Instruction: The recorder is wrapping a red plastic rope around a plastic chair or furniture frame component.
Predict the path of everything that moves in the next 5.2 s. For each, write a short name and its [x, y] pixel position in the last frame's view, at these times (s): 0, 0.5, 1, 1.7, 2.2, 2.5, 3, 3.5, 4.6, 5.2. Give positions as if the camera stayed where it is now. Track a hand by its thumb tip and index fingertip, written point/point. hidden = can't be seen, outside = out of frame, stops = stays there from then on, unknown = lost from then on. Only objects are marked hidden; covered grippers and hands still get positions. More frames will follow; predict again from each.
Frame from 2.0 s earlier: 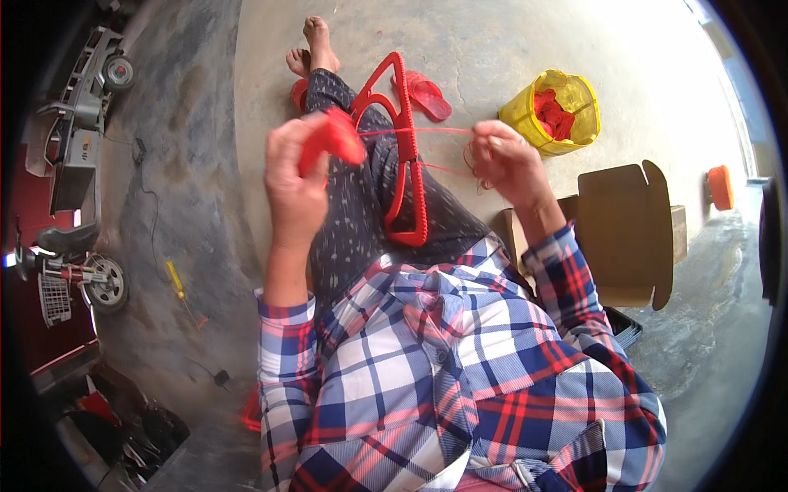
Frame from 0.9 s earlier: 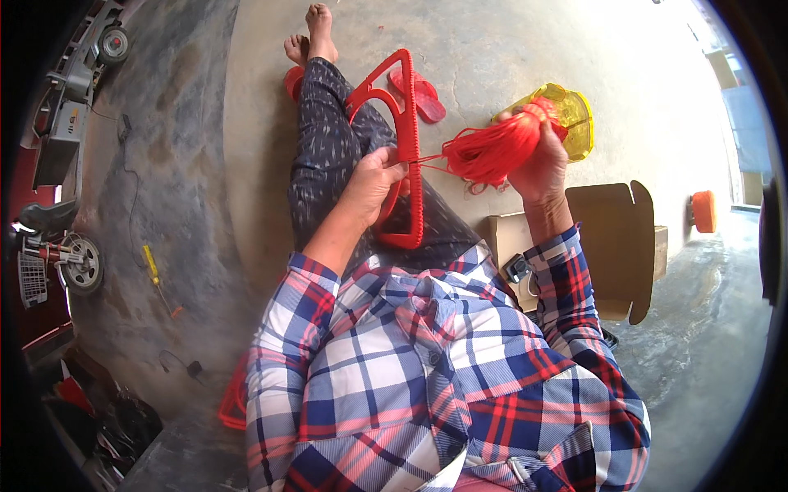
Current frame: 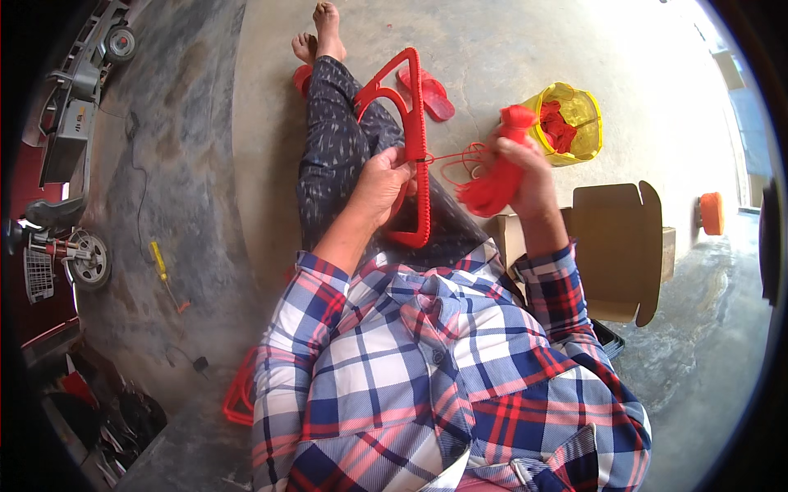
red rope-wrapped square frame with inner ring: [399, 148] [393, 130] [394, 146] [402, 147] [398, 147] [399, 147] [403, 141] [403, 141] [405, 146] [399, 148]
bundle of red plastic rope: [500, 166] [561, 209] [420, 197] [518, 132] [464, 194] [508, 186] [488, 172] [296, 142] [609, 185] [564, 177]
left hand: [417, 159]/[421, 153] [438, 161]/[437, 138] [394, 183]/[393, 187] [392, 156]/[393, 148] [418, 166]/[421, 154] [412, 161]/[417, 156] [483, 213]/[475, 174] [280, 142]/[268, 122] [415, 158]/[420, 147] [411, 161]/[414, 148]
right hand: [502, 138]/[497, 143] [622, 218]/[571, 185] [414, 213]/[410, 195] [577, 107]/[550, 96] [438, 182]/[433, 176] [492, 170]/[496, 170] [475, 183]/[450, 137] [492, 141]/[476, 131] [628, 157]/[620, 148] [580, 133]/[583, 128]

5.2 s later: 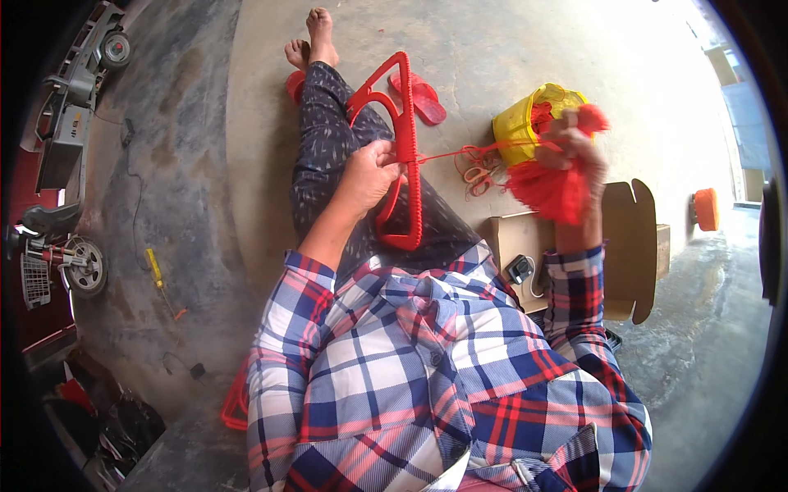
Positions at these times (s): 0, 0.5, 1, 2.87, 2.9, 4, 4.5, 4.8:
red rope-wrapped square frame with inner ring: [393, 150] [394, 148] [309, 178] [395, 137] [395, 137] [394, 157] stops
bundle of red plastic rope: [557, 175] [580, 193] [513, 315] [412, 169] [413, 166] [507, 198] [538, 167] [541, 193]
left hand: [405, 163]/[408, 151] [406, 165]/[410, 157] [290, 201]/[336, 170] [400, 179]/[389, 159] [403, 179]/[391, 156] [413, 177]/[413, 165] stops
right hand: [572, 130]/[575, 125] [624, 133]/[614, 127] [500, 373]/[477, 346] [399, 202]/[383, 161] [397, 199]/[381, 163] [499, 185]/[484, 158] [538, 141]/[537, 136] [576, 149]/[573, 158]

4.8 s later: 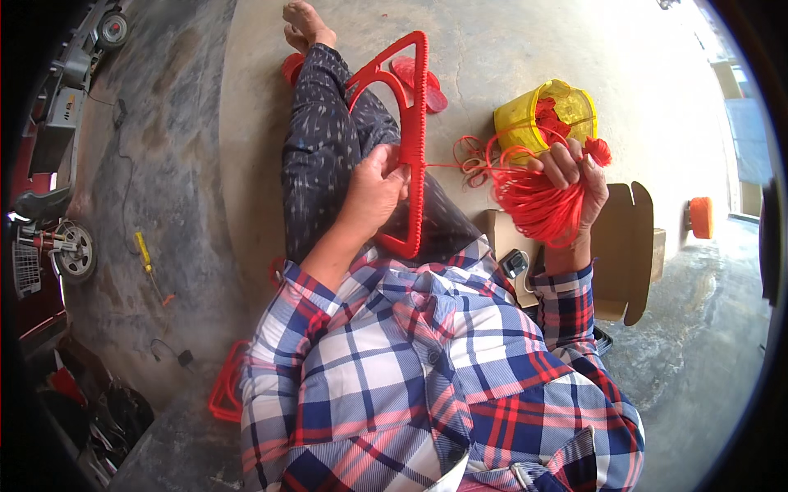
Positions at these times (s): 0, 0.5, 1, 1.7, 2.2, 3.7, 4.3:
red rope-wrapped square frame with inner ring: [395, 145] [381, 139] [291, 113] [330, 80] [305, 63] [332, 183] [330, 183]
bundle of red plastic rope: [548, 194] [512, 203] [486, 207] [484, 210] [486, 212] [453, 219] [460, 220]
left hand: [412, 165]/[415, 157] [386, 148]/[403, 156] [212, 165]/[289, 136] [177, 177]/[260, 173] [156, 158]/[265, 132] [387, 199]/[400, 206] [394, 192]/[406, 206]
right hand: [587, 154]/[583, 162] [514, 169]/[502, 167] [473, 182]/[463, 175] [468, 185]/[459, 179] [480, 183]/[467, 181] [423, 206]/[416, 201] [431, 208]/[429, 208]

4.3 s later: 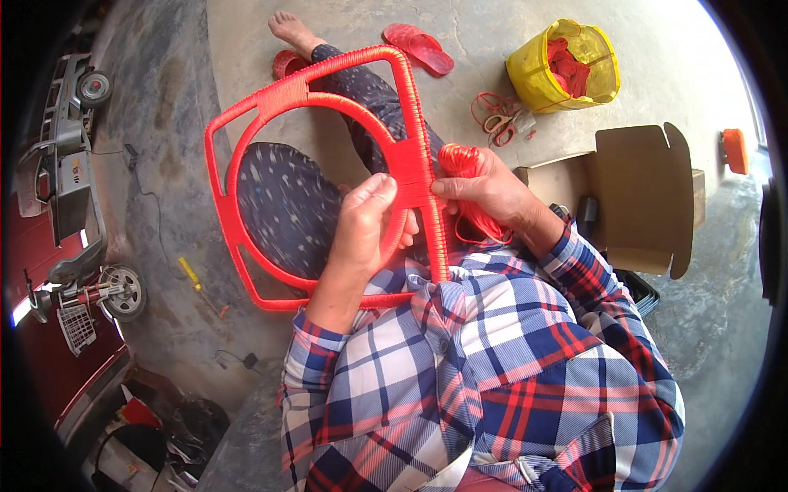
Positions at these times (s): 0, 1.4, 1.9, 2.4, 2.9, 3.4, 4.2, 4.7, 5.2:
red rope-wrapped square frame with inner ring: [323, 184] [317, 189] [318, 193] [315, 191] [305, 173] [330, 168] [328, 198] [324, 210] [318, 210]
bundle of red plastic rope: [469, 193] [458, 181] [455, 187] [450, 195] [461, 181] [458, 192] [452, 210] stops
scissors with red and cream handles: [502, 127] [502, 127] [502, 127] [502, 127] [502, 127] [502, 127] [500, 129] [496, 134] [497, 146]
left hand: [391, 177]/[408, 189] [393, 179]/[408, 188] [395, 174]/[416, 170] [378, 173]/[396, 180] [354, 167]/[369, 165] [361, 163]/[374, 157] [363, 189]/[374, 179] [361, 205]/[370, 194] [359, 205]/[370, 202]
right hand: [434, 186]/[433, 186] [425, 163]/[427, 165] [424, 167]/[422, 166] [415, 186]/[412, 179] [442, 178]/[440, 132] [410, 230]/[403, 206] [493, 135]/[494, 135] [494, 145]/[494, 150] [497, 155]/[499, 156]

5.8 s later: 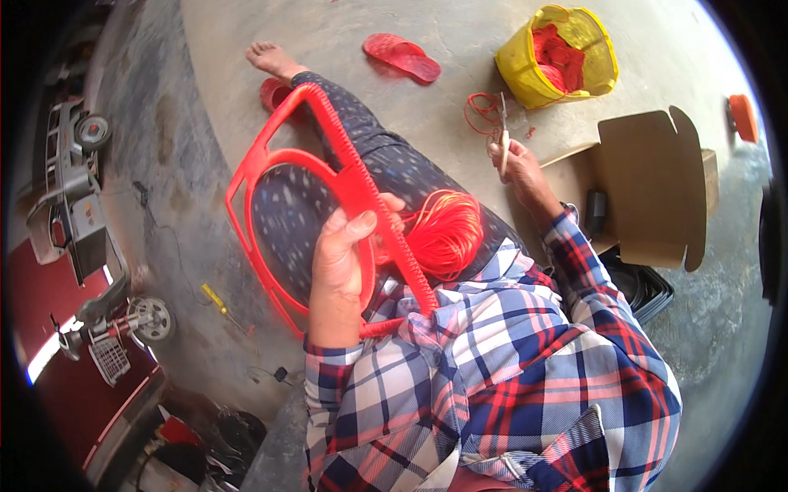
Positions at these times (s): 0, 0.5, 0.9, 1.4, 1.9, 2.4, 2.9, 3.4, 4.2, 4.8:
red rope-wrapped square frame with inner ring: [320, 219] [303, 227] [303, 226] [316, 219] [300, 227] [301, 234] [301, 232] [249, 243] [238, 257] [250, 279]
scissors with red and cream handles: [502, 140] [458, 250] [437, 237] [410, 237] [435, 166] [469, 177] [481, 125] [504, 148] [477, 161] [477, 161]
left hand: [368, 214]/[384, 198] [332, 211]/[359, 181] [336, 215]/[356, 178] [362, 220]/[377, 204] [319, 218]/[337, 196] [304, 221]/[319, 210] [319, 217]/[330, 211] [343, 220]/[342, 216] [367, 236]/[357, 215] [368, 233]/[351, 217]
right hand: [493, 145]/[495, 153] [483, 281]/[455, 283] [449, 252]/[431, 277] [416, 271]/[426, 203] [412, 203]/[430, 185] [455, 221]/[456, 201] [467, 124]/[471, 136] [496, 145]/[496, 159] [342, 157]/[323, 167] [346, 174]/[330, 194]

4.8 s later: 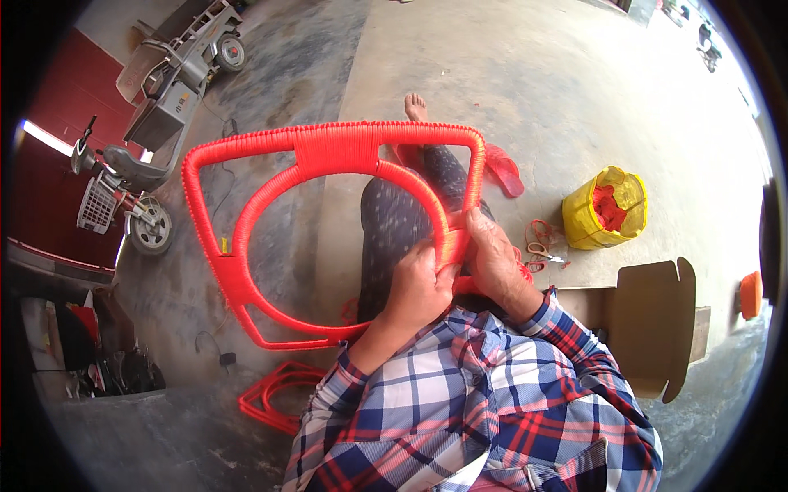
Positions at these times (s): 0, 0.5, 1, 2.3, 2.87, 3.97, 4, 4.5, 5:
red rope-wrapped square frame with inner ring: [335, 240] [361, 223] [345, 232] [338, 235] [340, 233] [339, 233] [341, 231] [365, 217] [372, 225]
left hand: [454, 264]/[452, 244] [322, 189]/[296, 161] [338, 155]/[320, 116] [345, 179]/[342, 145] [353, 177]/[341, 145] [342, 125]/[344, 121] [340, 116]/[344, 114] [284, 115]/[288, 113] [349, 139]/[340, 107]
right hand: [475, 208]/[449, 218] [479, 202]/[451, 215] [475, 216]/[445, 231] [470, 213]/[443, 231] [469, 216]/[441, 232] [455, 220]/[428, 235] [455, 218]/[427, 234] [485, 181]/[460, 197] [481, 183]/[461, 201]

